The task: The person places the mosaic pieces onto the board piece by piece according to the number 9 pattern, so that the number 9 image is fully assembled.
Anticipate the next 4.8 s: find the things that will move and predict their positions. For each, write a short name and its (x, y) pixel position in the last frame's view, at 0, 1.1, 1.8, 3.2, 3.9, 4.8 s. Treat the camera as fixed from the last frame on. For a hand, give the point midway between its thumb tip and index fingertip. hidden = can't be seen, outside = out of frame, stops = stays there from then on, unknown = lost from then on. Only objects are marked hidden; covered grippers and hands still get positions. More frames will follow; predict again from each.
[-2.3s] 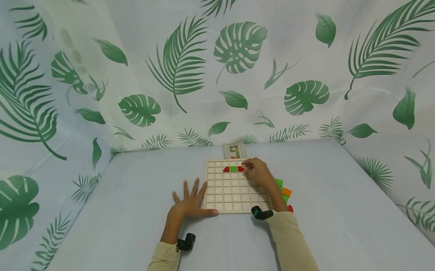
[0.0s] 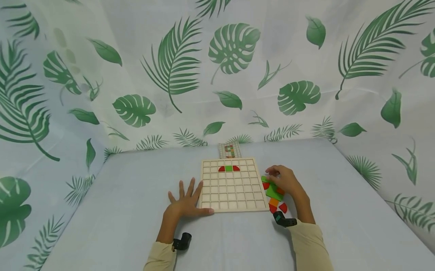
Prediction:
green square tile: (264, 179) (265, 178) (265, 176) (263, 171) (255, 171) (241, 172)
right hand: (273, 175) (272, 176) (272, 175) (269, 171) (261, 171) (247, 172)

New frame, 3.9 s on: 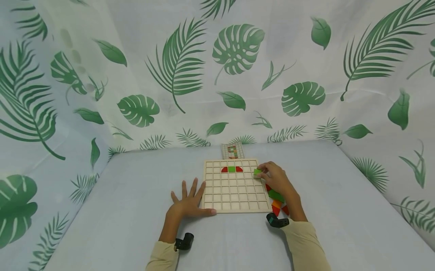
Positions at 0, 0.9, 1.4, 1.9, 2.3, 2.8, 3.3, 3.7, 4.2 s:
green square tile: (258, 172) (243, 173) (237, 175) (231, 175) (228, 175) (227, 176) stops
right hand: (264, 172) (250, 173) (244, 174) (238, 175) (235, 174) (232, 175) stops

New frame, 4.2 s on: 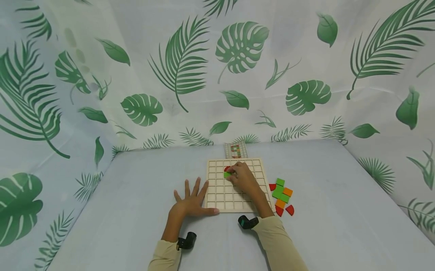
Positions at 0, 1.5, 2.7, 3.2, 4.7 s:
right hand: (234, 175) (238, 174) (256, 173) (270, 173) (285, 178)

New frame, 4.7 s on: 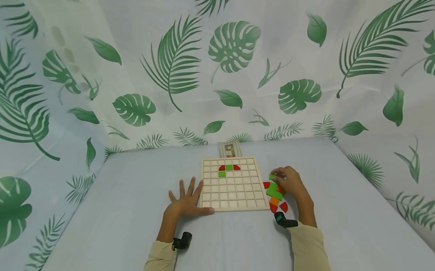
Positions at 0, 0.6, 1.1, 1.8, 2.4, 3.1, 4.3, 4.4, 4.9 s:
green square tile: (273, 177) (273, 176) (273, 173) (269, 172) (258, 173) (251, 172) (239, 173) stops
right hand: (279, 175) (280, 174) (279, 173) (276, 172) (264, 173) (258, 172) (246, 172) stops

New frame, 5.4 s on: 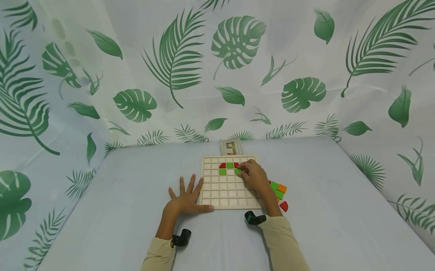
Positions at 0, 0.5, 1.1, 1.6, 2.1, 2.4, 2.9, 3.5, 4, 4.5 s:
right hand: (245, 171) (245, 171) (245, 171) (246, 171) (247, 170) (249, 170) (258, 171) (268, 174) (273, 177) (271, 182)

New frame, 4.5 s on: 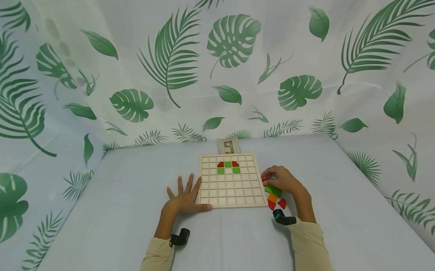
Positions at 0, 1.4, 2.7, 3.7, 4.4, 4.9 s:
red quarter-circle tile: (265, 182) (265, 175) (265, 172) (251, 174) (237, 175) (228, 176)
right hand: (269, 180) (272, 175) (273, 173) (259, 174) (245, 175) (236, 177)

